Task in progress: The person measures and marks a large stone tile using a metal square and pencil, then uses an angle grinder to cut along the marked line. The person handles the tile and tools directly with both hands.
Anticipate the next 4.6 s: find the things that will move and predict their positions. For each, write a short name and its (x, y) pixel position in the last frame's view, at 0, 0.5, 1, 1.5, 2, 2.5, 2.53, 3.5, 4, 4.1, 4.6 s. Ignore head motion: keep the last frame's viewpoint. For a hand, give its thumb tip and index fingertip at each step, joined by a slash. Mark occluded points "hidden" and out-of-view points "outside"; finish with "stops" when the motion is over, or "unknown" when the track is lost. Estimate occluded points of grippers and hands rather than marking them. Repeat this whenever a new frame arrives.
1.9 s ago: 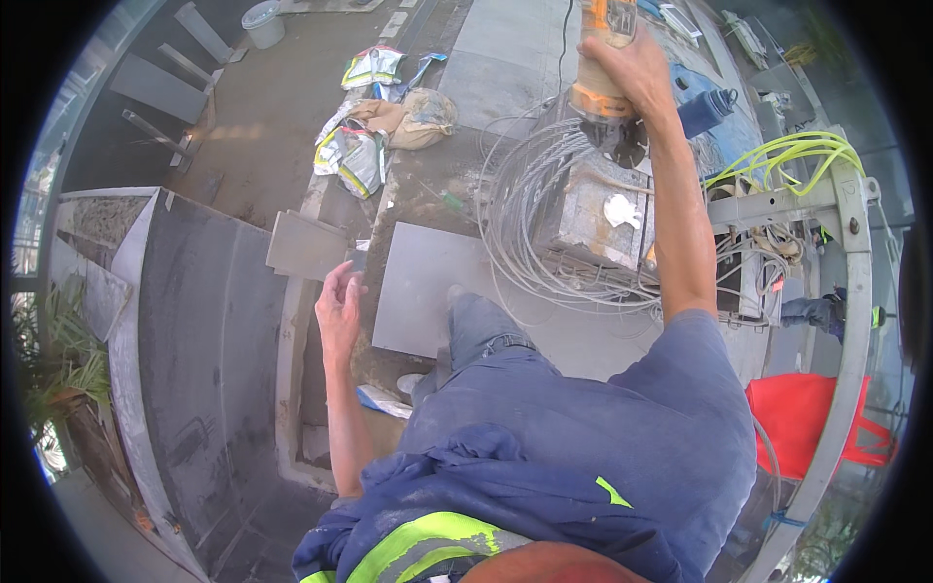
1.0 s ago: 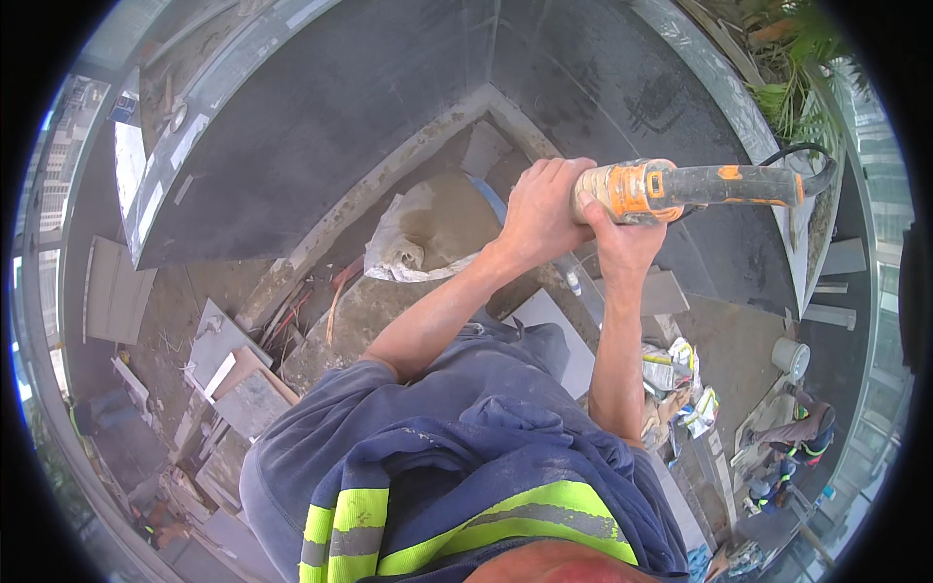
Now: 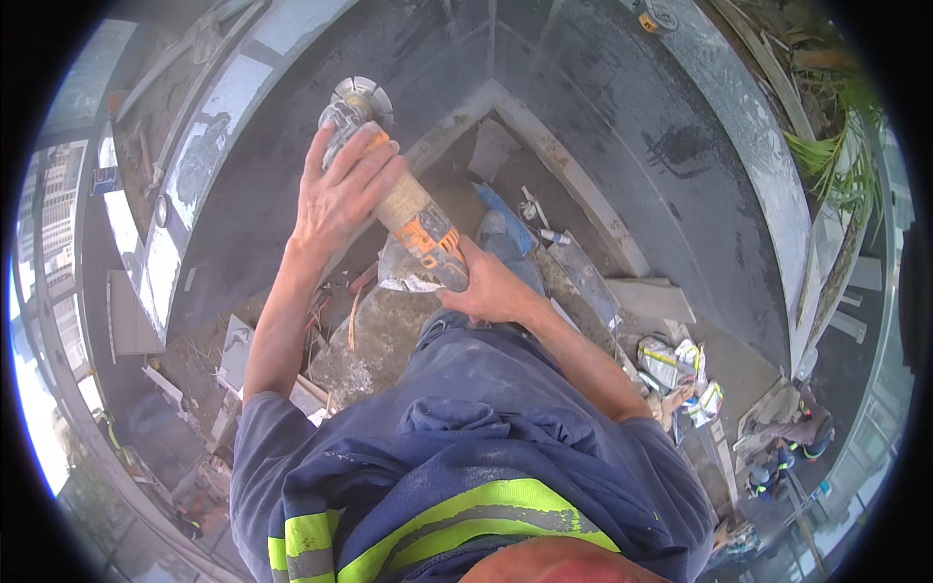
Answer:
orange and grey angle grinder: (405, 208) (331, 25) (343, 13) outside outside outside outside outside stops
left hand: (381, 186)/(400, 167) (291, 39)/(322, 25) outside/(358, 4) outside outside outside outside outside stops
right hand: (443, 299)/(451, 257) (420, 110)/(428, 57) (446, 61)/(448, 25) outside outside outside outside outside stops

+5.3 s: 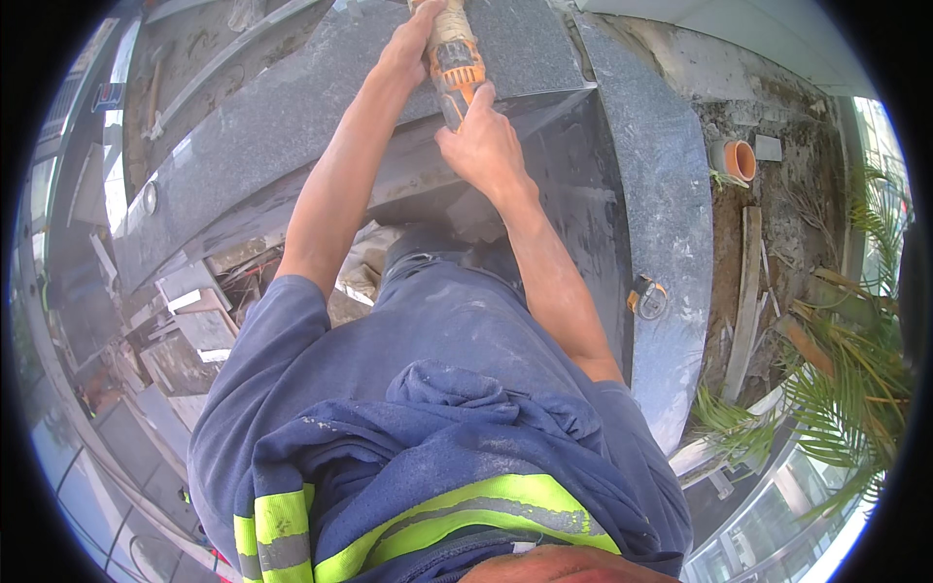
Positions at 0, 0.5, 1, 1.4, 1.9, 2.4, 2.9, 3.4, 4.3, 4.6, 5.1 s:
orange and grey angle grinder: (453, 36) (451, 28) (458, 40) (456, 33) (455, 42) (451, 36) (459, 56) (454, 39) (456, 37) (455, 42) (463, 66)
left hand: outside/(455, 8) outside/(454, 4) (449, 13)/(455, 26) (445, 6)/(453, 18) (450, 14)/(456, 29) (442, 3)/(453, 11) (448, 13)/(455, 26) (443, 4)/(450, 13) (447, 4)/(451, 16) (448, 6)/(452, 16) (452, 24)/(452, 37)
right hand: (448, 134)/(496, 89) (450, 122)/(481, 90) (456, 138)/(499, 93) (454, 127)/(498, 85) (457, 142)/(502, 96) (456, 133)/(487, 100) (460, 158)/(492, 124) (459, 140)/(490, 105) (462, 138)/(492, 101) (462, 140)/(492, 105) (472, 172)/(502, 130)

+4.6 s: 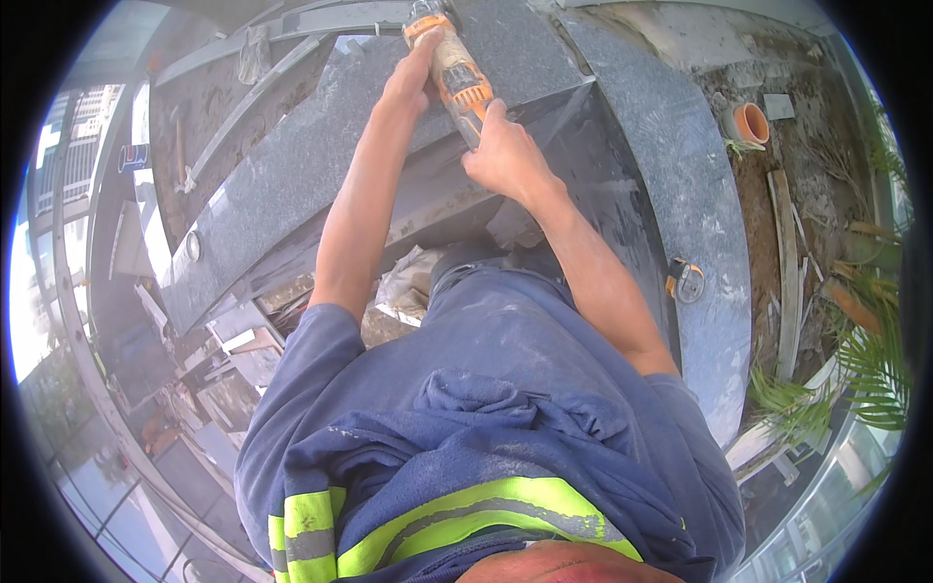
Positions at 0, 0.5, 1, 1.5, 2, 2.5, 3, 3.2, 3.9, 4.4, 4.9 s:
orange and grey angle grinder: (452, 64) (463, 86) (450, 62) (460, 84) (461, 83) (452, 63) (468, 96) (462, 80) (473, 86) (461, 74) (467, 86)
left hand: (436, 31)/(445, 40) (444, 48)/(450, 60) (433, 31)/(443, 39) (445, 45)/(453, 50) (444, 47)/(455, 57) (437, 33)/(445, 42) (452, 59)/(459, 66) (448, 57)/(456, 67) (464, 53)/(480, 75) (452, 38)/(468, 60) (456, 53)/(470, 65)
right hand: (478, 156)/(499, 117) (492, 184)/(514, 140) (476, 154)/(498, 117) (489, 180)/(507, 144) (490, 182)/(510, 141) (482, 155)/(500, 122) (498, 198)/(519, 153) (493, 191)/(517, 146) (498, 185)/(525, 134) (489, 163)/(510, 124) (496, 185)/(517, 145)

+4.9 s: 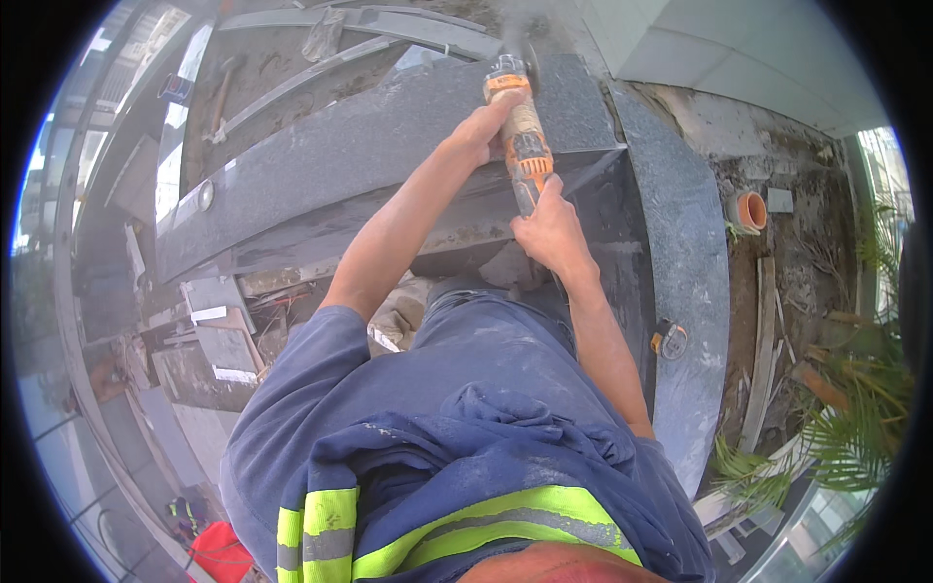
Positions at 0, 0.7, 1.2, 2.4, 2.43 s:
left hand: (519, 94)/(524, 108) (518, 87)/(523, 101) (514, 98)/(517, 110) (528, 107)/(532, 132) (528, 108)/(532, 133)

